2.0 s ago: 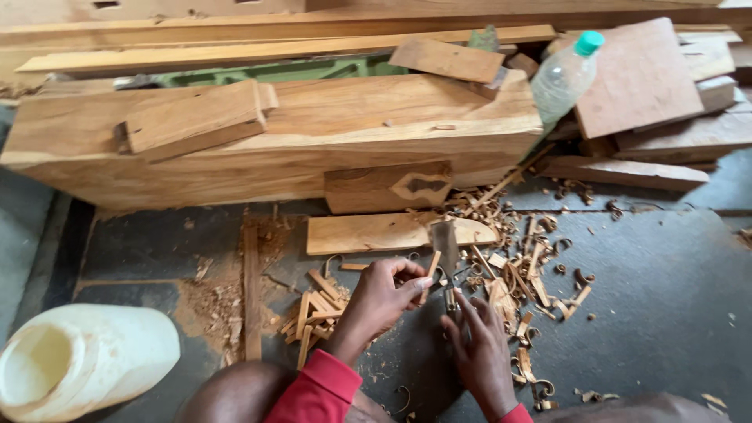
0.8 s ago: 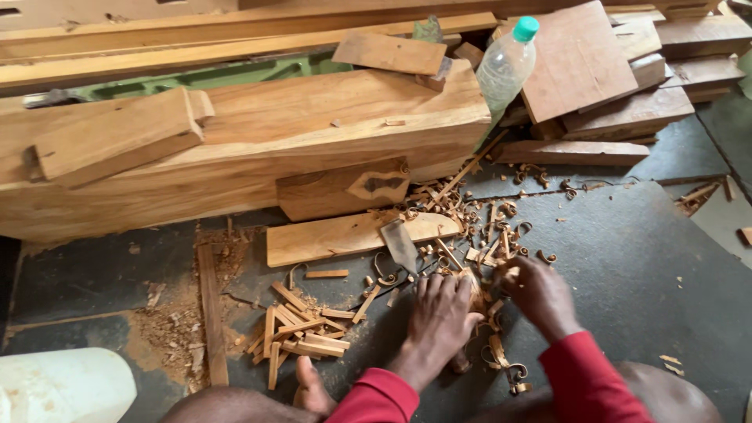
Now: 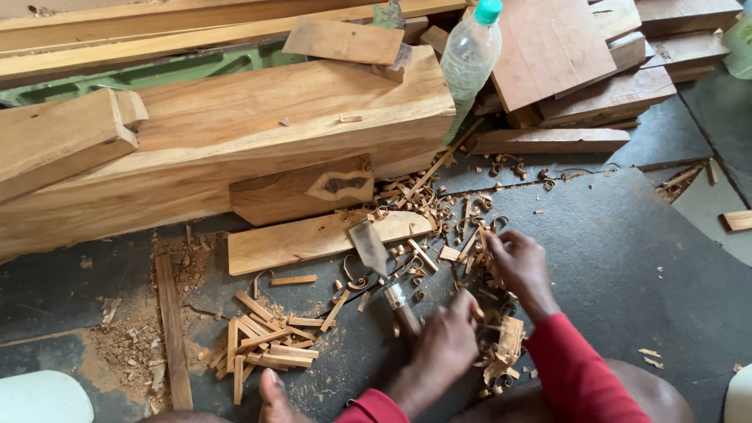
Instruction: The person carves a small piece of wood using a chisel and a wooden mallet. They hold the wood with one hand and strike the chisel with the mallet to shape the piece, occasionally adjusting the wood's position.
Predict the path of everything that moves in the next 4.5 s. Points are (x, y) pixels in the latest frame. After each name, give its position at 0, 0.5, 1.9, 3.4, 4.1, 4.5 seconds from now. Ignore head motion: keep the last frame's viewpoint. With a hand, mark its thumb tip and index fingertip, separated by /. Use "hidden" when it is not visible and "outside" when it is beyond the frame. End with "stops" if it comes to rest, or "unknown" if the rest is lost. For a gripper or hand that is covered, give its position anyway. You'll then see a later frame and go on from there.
bunch of thin wooden sticks: hidden (536, 227) (538, 262) (575, 256) (583, 276) (583, 276)
broad wood shaving: (509, 338) (509, 338) (509, 338) (509, 338) (509, 337) (480, 286)
left hand: (470, 320)/(473, 311) (446, 252)/(426, 230) (486, 206)/(478, 184) (524, 290)/(528, 242) (293, 266)/(287, 259) (337, 323)/(319, 294)
right hand: (491, 238)/(495, 246) (548, 216)/(535, 222) (535, 254)/(539, 251) (588, 231)/(596, 236) (490, 397)/(507, 355) (488, 318)/(494, 290)

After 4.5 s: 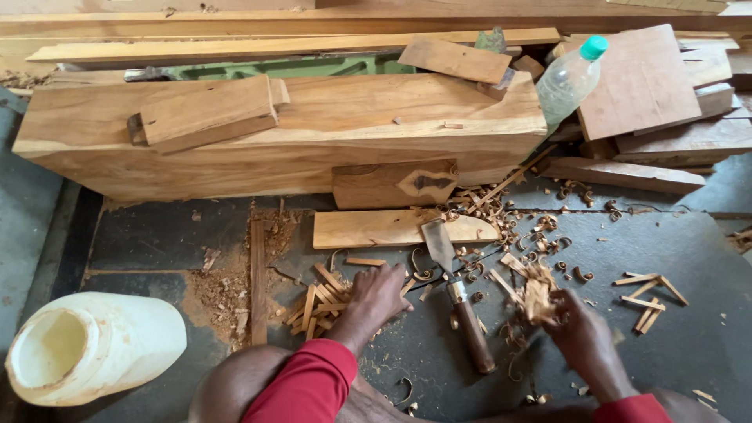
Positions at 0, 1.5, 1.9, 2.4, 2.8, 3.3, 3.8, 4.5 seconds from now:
wide chisel with wooden handle: (457, 291) (448, 293) (447, 276) (497, 284) (479, 292) (475, 291) (494, 288) (496, 289)
small wooden peg: (407, 287) (364, 212) (383, 218) (392, 227) (397, 234) (398, 225) (409, 223) (406, 223)
left hand: (405, 305)/(391, 278) (364, 207)/(361, 191) (373, 213)/(368, 205) (397, 242)/(385, 238) (401, 252)/(396, 216) (395, 241)/(401, 226) (408, 244)/(411, 233) (405, 243)/(406, 235)
right hand: (543, 327)/(551, 303) (448, 345)/(464, 309) (449, 316)/(459, 286) (486, 328)/(510, 302) (471, 333)/(493, 302) (469, 334)/(490, 294) (481, 327)/(511, 293) (482, 327)/(513, 292)

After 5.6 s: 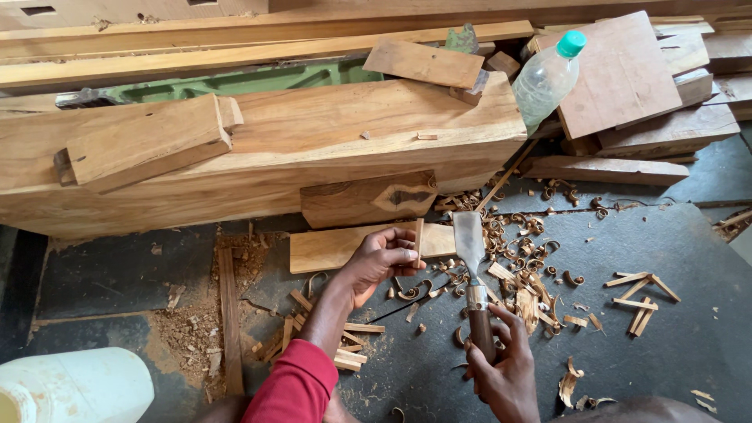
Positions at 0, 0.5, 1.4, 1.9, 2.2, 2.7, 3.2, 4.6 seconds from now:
wide chisel with wooden handle: (477, 297) (473, 298) (469, 302) (464, 304) (446, 311) (457, 329) (445, 330) (438, 329)
small wooden peg: (418, 242) (416, 243) (441, 244) (398, 254) (393, 241) (390, 238) (388, 244) (392, 240)
left hand: (416, 252)/(417, 239) (416, 249)/(414, 230) (438, 259)/(445, 238) (404, 245)/(396, 232) (392, 237)/(388, 233) (389, 233)/(387, 232) (385, 233)/(387, 231) (395, 256)/(395, 230)
right hand: (467, 345)/(496, 305) (466, 345)/(492, 305) (463, 349)/(486, 308) (458, 353)/(480, 311) (442, 357)/(462, 317) (448, 361)/(465, 336) (441, 365)/(461, 323) (433, 365)/(450, 319)

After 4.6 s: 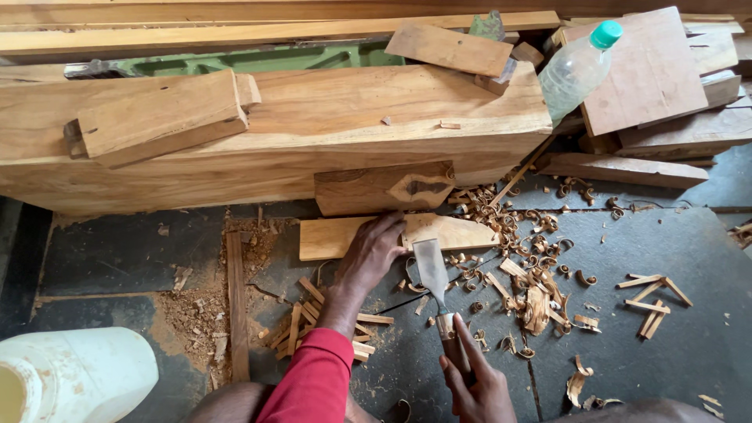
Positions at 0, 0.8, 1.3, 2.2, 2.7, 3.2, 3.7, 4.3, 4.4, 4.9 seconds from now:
wide chisel with wooden handle: (447, 324) (434, 330) (435, 329) (420, 302) (403, 282) (466, 307) (435, 326) (426, 319) (423, 314) (408, 276)
left hand: (404, 249)/(405, 223) (391, 249)/(403, 223) (395, 251)/(401, 221) (416, 248)/(359, 212) (406, 226)/(342, 210) (364, 250)/(384, 219) (377, 247)/(404, 227) (418, 267)/(350, 206) (417, 260)/(346, 205) (408, 227)/(341, 205)
right hand: (441, 361)/(459, 315) (430, 362)/(446, 315) (434, 361)/(448, 315) (417, 331)/(437, 290) (401, 304)/(418, 263) (462, 330)/(479, 301) (428, 354)/(446, 312) (423, 347)/(441, 302) (418, 341)/(436, 300) (404, 296)/(422, 259)

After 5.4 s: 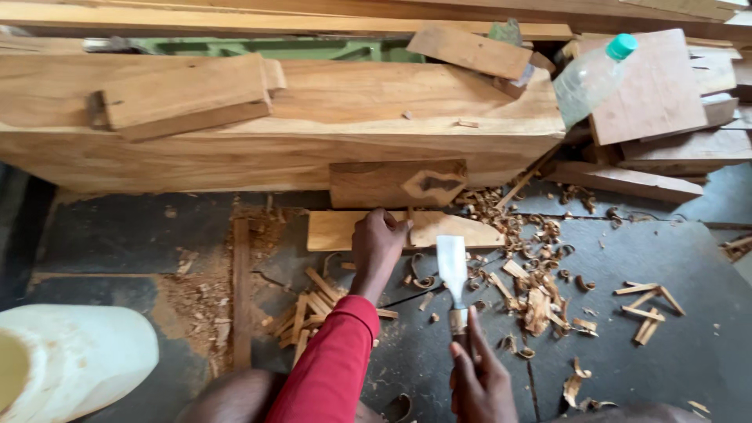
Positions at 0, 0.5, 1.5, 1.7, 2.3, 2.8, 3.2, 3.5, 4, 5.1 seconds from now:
wide chisel with wooden handle: (458, 320) (437, 318) (429, 304) (426, 297) (416, 270) (495, 328) (466, 314) (485, 325) (564, 364) (599, 398)
small wooden peg: (409, 228) (411, 224) (410, 218) (410, 218) (406, 217) (403, 216) (401, 215) (394, 255) (398, 295) hidden
left hand: (411, 225)/(392, 229) (418, 226)/(396, 227) (429, 250)/(366, 205) (427, 242)/(365, 206) (417, 231)/(356, 201) (421, 225)/(406, 197) (407, 237)/(398, 216) (404, 268)/(396, 245) (401, 300)/(398, 286) (453, 256)/(446, 248)
right hand: (453, 345)/(474, 313) (432, 342)/(450, 303) (422, 329)/(443, 298) (418, 315)/(438, 284) (411, 293)/(430, 258) (483, 348)/(499, 315) (458, 343)/(481, 308) (476, 351)/(499, 312) (554, 398)/(572, 347) (631, 414)/(653, 367)

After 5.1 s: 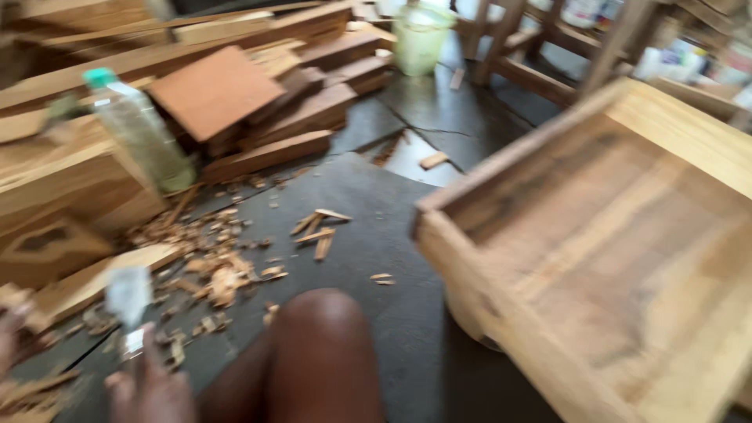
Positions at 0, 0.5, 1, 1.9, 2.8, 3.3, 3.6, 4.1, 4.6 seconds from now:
wide chisel with wooden handle: (134, 342) (132, 335) (114, 336) (157, 339) (151, 341) (153, 337) (131, 330) (101, 314) (147, 318)
small wooden peg: hidden (85, 297) (99, 287) (104, 281) stops
left hand: (80, 300)/(82, 297) (85, 291)/(78, 285) (101, 286)/(96, 286) (102, 276)/(96, 281) (121, 296)/(49, 285) (112, 289)/(32, 290) (116, 283)/(40, 294) (102, 291)/(33, 292) (104, 270)/(95, 275)
right hand: (200, 334)/(226, 287) (133, 366)/(141, 312) (107, 369)/(129, 321) (151, 366)/(172, 321) (147, 365)/(162, 319) (148, 359)/(166, 316) (122, 351)/(143, 306) (97, 335)/(113, 295) (130, 333)/(167, 302)

